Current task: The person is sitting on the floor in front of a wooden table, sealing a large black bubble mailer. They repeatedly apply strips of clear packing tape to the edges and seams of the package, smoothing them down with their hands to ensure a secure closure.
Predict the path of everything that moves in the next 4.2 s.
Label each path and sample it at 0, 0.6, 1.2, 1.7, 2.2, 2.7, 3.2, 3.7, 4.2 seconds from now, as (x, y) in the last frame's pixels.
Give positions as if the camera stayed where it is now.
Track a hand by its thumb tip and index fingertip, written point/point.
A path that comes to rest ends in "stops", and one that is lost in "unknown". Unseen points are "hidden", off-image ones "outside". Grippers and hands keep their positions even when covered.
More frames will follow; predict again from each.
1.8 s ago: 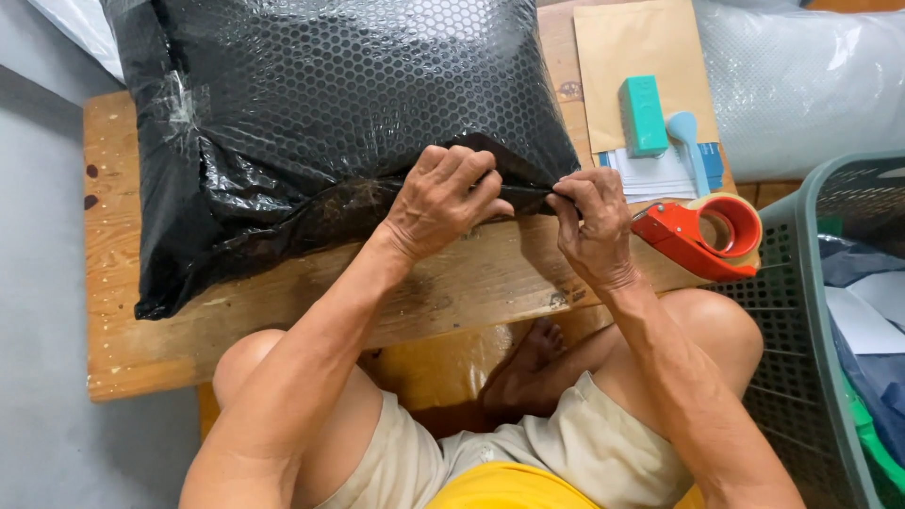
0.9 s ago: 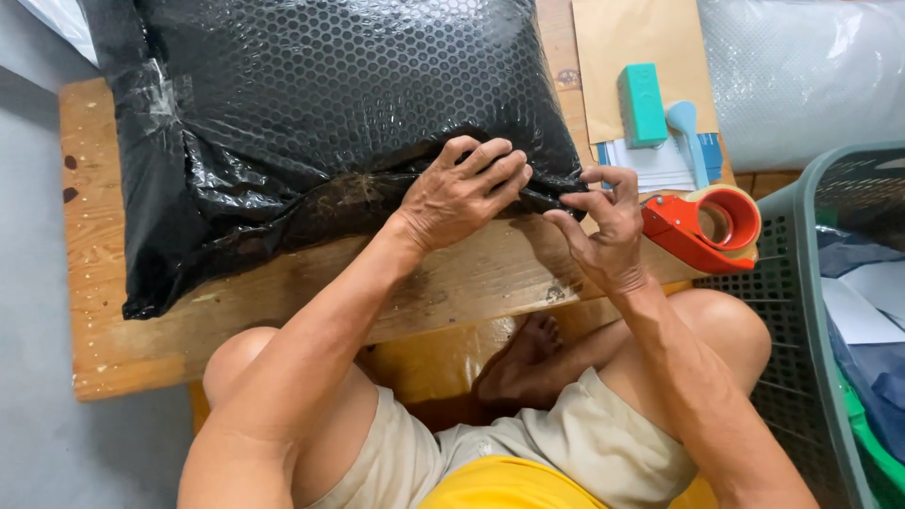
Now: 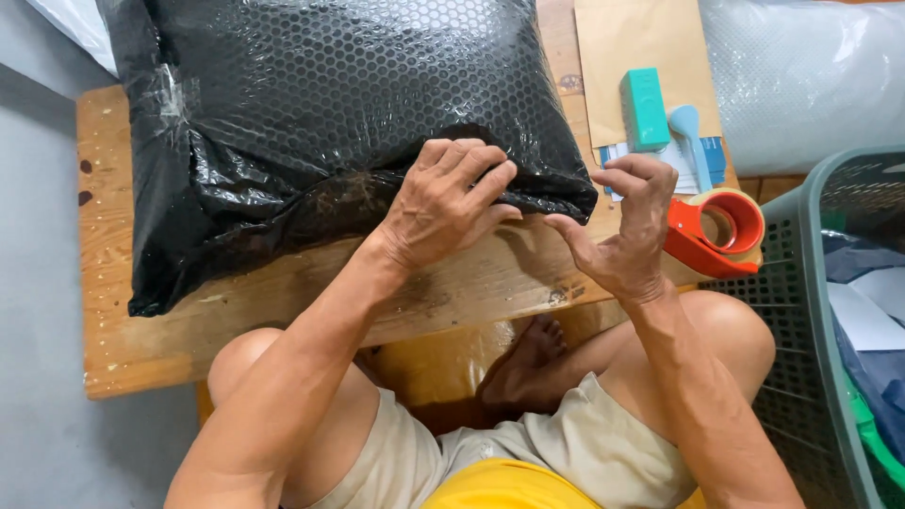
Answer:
left hand: (524, 208)/(514, 167) (523, 186)/(527, 178) (536, 181)/(525, 181) (517, 181)/(477, 95) (445, 157)/(416, 69) (271, 125)/(198, 61) (258, 147)/(193, 97) (538, 231)/(538, 207) (541, 214)/(532, 211)
right hand: (545, 214)/(594, 174) (548, 191)/(558, 190) (537, 191)/(551, 177) (548, 181)/(549, 177) (548, 177)/(552, 178) (549, 183)/(552, 182) (536, 187)/(550, 186) (551, 240)/(582, 215) (554, 236)/(571, 222)

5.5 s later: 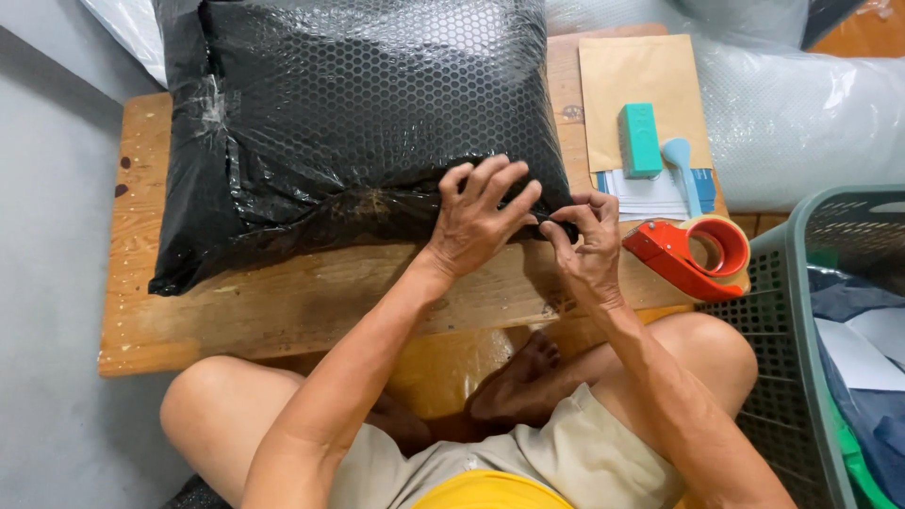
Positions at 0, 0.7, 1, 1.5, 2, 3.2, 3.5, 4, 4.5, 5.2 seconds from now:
left hand: (538, 214)/(533, 190) (497, 214)/(491, 181) (496, 212)/(486, 190) (495, 210)/(469, 200) (491, 211)/(461, 203) (292, 246)/(263, 232) (267, 235)/(253, 225) (259, 222)/(214, 212) (251, 226)/(200, 217) (389, 230)/(377, 211)
right hand: (546, 221)/(555, 217) (545, 222)/(556, 215) (547, 222)/(556, 217) (545, 223)/(556, 218) (546, 222)/(555, 217) (550, 221)/(572, 205) (550, 221)/(570, 208) (551, 221)/(571, 207) (554, 216)/(575, 203) (646, 275)/(697, 245)

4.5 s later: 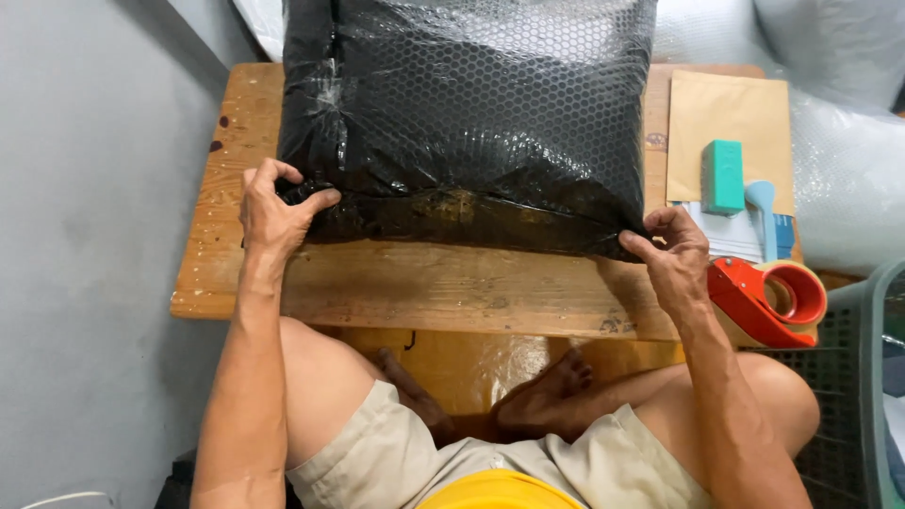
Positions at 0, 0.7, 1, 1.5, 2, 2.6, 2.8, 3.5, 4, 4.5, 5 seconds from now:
large black bubble mailer: (464, 113) (469, 120) (461, 111) (470, 130) stops
red tape dispenser: (765, 301) (751, 293) (746, 290) (646, 369) (582, 387) (561, 390) (560, 397) (562, 398) (586, 390) (741, 314) (767, 313)
strip of clear tape: hidden hidden hidden hidden hidden hidden hidden (565, 344) (595, 361) (617, 361) (622, 352)
left hand: (339, 196)/(295, 180) (476, 221)/(472, 201) (609, 229)/(626, 224) (596, 265)/(600, 250) (581, 323)/(564, 299) (562, 321)/(546, 298) (554, 315)/(539, 294) (566, 335)/(561, 303) (668, 431)/(693, 417) (601, 338)/(599, 289) (550, 301)/(596, 286)
right hand: (623, 234)/(647, 226) (707, 308)/(767, 287) (707, 311)/(757, 307) (642, 379)/(640, 360) (574, 399)/(584, 390) (544, 421)/(568, 413) (542, 423)/(565, 420) (541, 419)/(573, 428) (626, 394)/(633, 403) (692, 331)/(747, 329) (667, 356)/(654, 332)

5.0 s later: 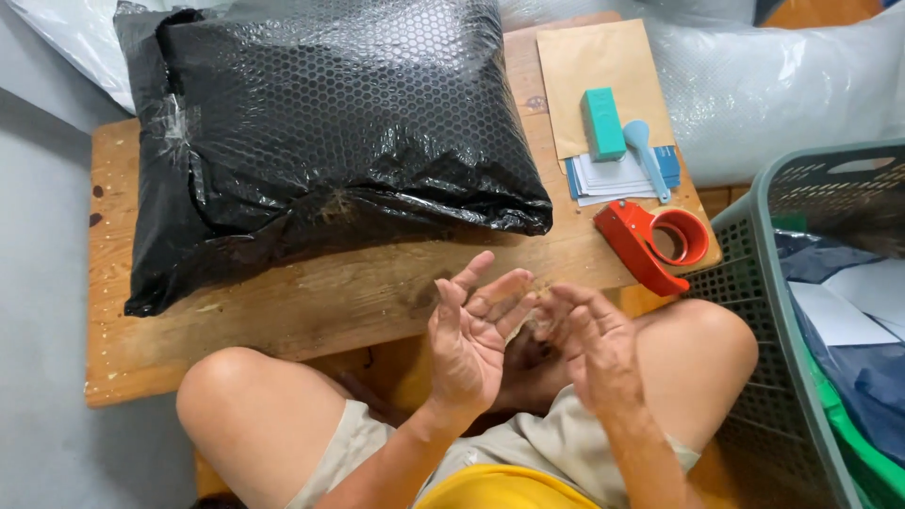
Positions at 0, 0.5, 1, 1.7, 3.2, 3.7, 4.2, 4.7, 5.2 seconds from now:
strip of clear tape: (532, 311) (544, 323) (657, 288) (578, 263) (514, 224) (513, 204) (516, 200) (524, 201) (526, 195)
left hand: (440, 281)/(489, 253) (550, 343)/(525, 276) (512, 221)/(523, 220) (522, 212)/(521, 205) (505, 198)/(510, 177) (499, 190)/(507, 168) (502, 198)/(507, 160) (504, 198)/(508, 162) (509, 196)/(506, 178)
right hand: (578, 303)/(566, 283) (582, 334)/(584, 327) (687, 289)/(697, 295) (566, 259)/(577, 256) (518, 230)/(532, 219) (513, 208)/(524, 195) (512, 209)/(525, 173) (511, 213)/(549, 166) (514, 204)/(531, 172)

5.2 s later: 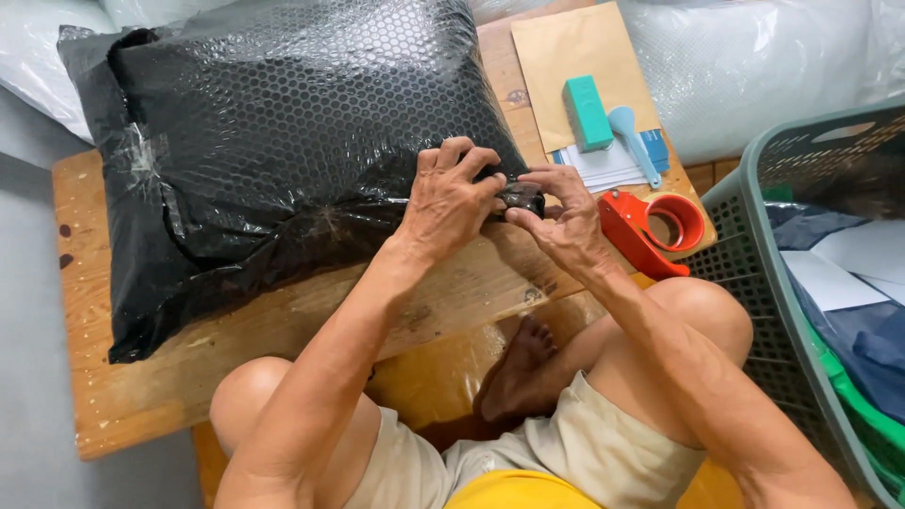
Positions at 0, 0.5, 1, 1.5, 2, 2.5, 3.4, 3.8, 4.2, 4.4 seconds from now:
strip of clear tape: (519, 198) (517, 208) (514, 207) (511, 206) (509, 180) (514, 176) (505, 173) (509, 178) stops
left hand: (502, 201)/(498, 183) (501, 204)/(493, 195) (492, 211)/(492, 195) (495, 216)/(498, 185) (498, 196)/(492, 187) (497, 203)/(499, 148) (501, 186)/(493, 169) (496, 188)/(505, 158) stops
right hand: (508, 208)/(522, 175) (502, 215)/(517, 192) (509, 213)/(513, 192) (511, 213)/(516, 193) (510, 193)/(516, 190) (511, 185)/(517, 183) (513, 166)/(537, 170) (514, 163)/(524, 169) (545, 141)/(537, 166) (513, 154)/(518, 170)

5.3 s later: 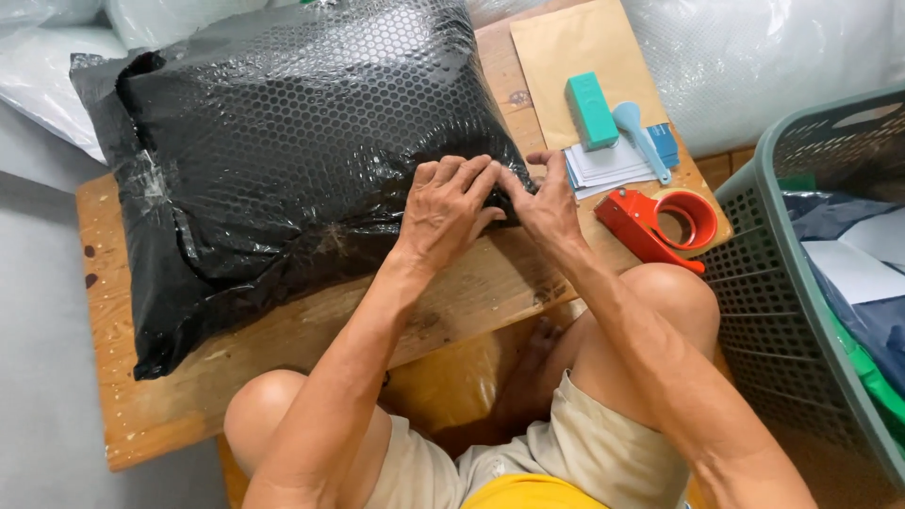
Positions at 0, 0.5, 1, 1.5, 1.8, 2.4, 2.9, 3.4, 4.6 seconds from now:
left hand: (499, 211)/(494, 163) (501, 210)/(499, 162) (498, 199)/(500, 162) (498, 200)/(501, 166) (497, 194)/(499, 174) (452, 216)/(439, 201) (436, 204)/(423, 205) (417, 194)/(374, 146) (264, 214)/(207, 176)
right hand: (502, 170)/(530, 162) (525, 154)/(515, 160) (503, 195)/(526, 160) (501, 211)/(520, 169) (504, 208)/(518, 167) (485, 213)/(504, 163) (457, 194)/(466, 193) (438, 193)/(468, 179) (440, 214)/(473, 132)

